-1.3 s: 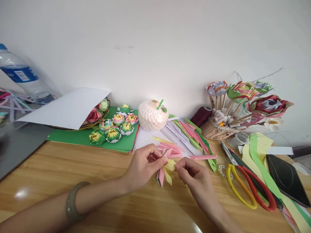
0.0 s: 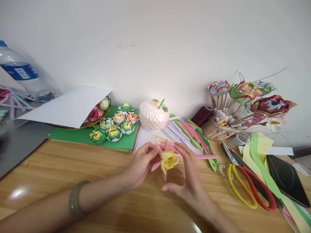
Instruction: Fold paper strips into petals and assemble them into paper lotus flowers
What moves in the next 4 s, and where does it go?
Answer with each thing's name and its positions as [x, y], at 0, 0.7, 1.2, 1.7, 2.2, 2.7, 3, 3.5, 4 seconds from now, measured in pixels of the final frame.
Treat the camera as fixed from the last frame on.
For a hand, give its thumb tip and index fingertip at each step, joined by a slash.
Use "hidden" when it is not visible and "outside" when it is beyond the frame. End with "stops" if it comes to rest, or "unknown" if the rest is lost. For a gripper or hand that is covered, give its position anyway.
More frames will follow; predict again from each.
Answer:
pink and yellow paper lotus flower: [168, 160] [175, 160] [176, 161] [174, 162] [172, 167] stops
left hand: [163, 147]/[159, 154] [169, 156]/[166, 153] [172, 165]/[166, 153] [170, 157]/[167, 154] [170, 164]/[173, 158] [169, 164]/[173, 161] [170, 165]/[173, 164] [170, 164]/[172, 164] [173, 166]/[171, 167]
right hand: [161, 183]/[173, 146] [176, 163]/[172, 150] [178, 163]/[174, 149] [187, 160]/[186, 150] [177, 165]/[173, 160] [179, 165]/[176, 160] [180, 167]/[178, 164] [179, 168]/[177, 165] [179, 167]/[175, 162]

